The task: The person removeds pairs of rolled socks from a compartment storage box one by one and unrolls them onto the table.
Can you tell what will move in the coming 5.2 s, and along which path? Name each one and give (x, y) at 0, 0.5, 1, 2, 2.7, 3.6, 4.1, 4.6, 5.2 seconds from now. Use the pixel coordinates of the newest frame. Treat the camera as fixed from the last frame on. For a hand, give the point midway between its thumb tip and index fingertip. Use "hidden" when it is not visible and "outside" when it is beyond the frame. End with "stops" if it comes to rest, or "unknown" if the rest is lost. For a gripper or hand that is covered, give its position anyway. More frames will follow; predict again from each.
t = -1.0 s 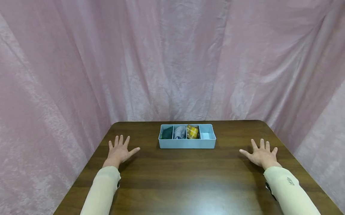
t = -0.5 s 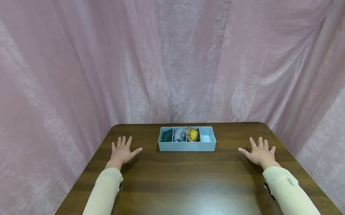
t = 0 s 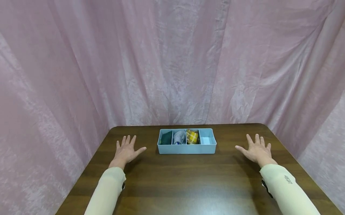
left hand: (139, 141) (144, 138) (149, 137) (159, 137) (160, 138) stops
right hand: (240, 140) (236, 136) (230, 132) (213, 128) (199, 129) (190, 136) (186, 136) (188, 137) (190, 138)

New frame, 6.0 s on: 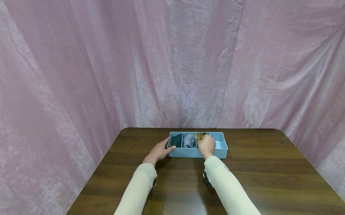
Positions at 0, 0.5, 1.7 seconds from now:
left hand: (171, 141) (172, 140) (197, 138)
right hand: (200, 141) (205, 133) (202, 139)

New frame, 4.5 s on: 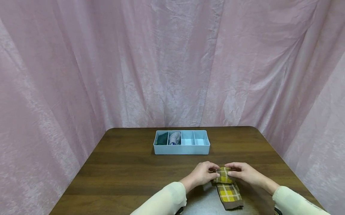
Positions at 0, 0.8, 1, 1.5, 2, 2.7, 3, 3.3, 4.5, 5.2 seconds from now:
yellow plaid sock: (227, 186) (226, 186) (226, 185) (227, 186) (227, 186) (227, 184) (226, 183) (226, 183) (226, 179) (225, 178)
yellow plaid sock: (227, 186) (226, 186) (226, 185) (227, 186) (227, 186) (227, 184) (226, 183) (226, 183) (226, 179) (225, 178)
left hand: (218, 172) (216, 179) (217, 182) (220, 186) (221, 192) stops
right hand: (224, 167) (225, 166) (225, 165) (224, 166) (221, 169) (222, 164) (222, 160) (220, 164) (220, 156) (220, 152)

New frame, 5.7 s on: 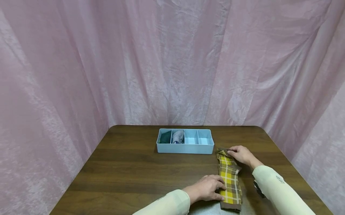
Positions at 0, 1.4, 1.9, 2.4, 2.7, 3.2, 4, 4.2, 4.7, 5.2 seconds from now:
yellow plaid sock: (230, 177) (231, 174) (232, 175) (232, 171) (234, 170) (236, 170) (238, 170) (238, 170) (238, 170) (240, 173)
yellow plaid sock: (230, 177) (231, 174) (232, 176) (232, 173) (234, 172) (236, 172) (238, 172) (238, 172) (237, 172) (239, 175)
left hand: (224, 193) (225, 194) (221, 191) (216, 182) (213, 176) (211, 175) (214, 170) (214, 169) (214, 168) (218, 167)
right hand: (225, 151) (227, 155) (236, 159) (243, 162) (248, 164) (252, 166) (257, 173) (250, 170) (250, 177) (253, 185)

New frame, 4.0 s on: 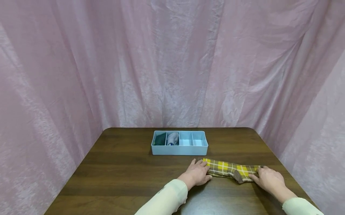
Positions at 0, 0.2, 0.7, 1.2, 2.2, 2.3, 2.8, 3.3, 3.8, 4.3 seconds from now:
yellow plaid sock: (232, 170) (231, 170) (231, 171) (233, 173) (237, 180) (237, 181) (234, 178) (233, 177) (234, 180) (235, 180)
yellow plaid sock: (232, 172) (231, 172) (231, 172) (232, 175) (236, 182) (237, 183) (233, 180) (232, 179) (232, 181) (235, 183)
left hand: (208, 171) (208, 169) (208, 169) (212, 168) (220, 169) (223, 171) (222, 171) (218, 172) (217, 173) (216, 175)
right hand: (250, 173) (243, 170) (243, 177) (246, 184) (238, 182) (236, 183) (232, 182) (230, 178) (237, 173) (238, 176)

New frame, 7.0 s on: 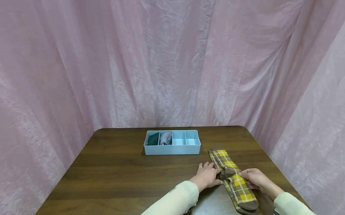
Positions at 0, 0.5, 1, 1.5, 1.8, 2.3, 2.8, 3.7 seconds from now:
yellow plaid sock: (235, 179) (238, 179) (241, 178) (248, 178) (247, 178) stops
right hand: (237, 175) (240, 177) (242, 173) (248, 167) (240, 175) (237, 174) (240, 175) (240, 179)

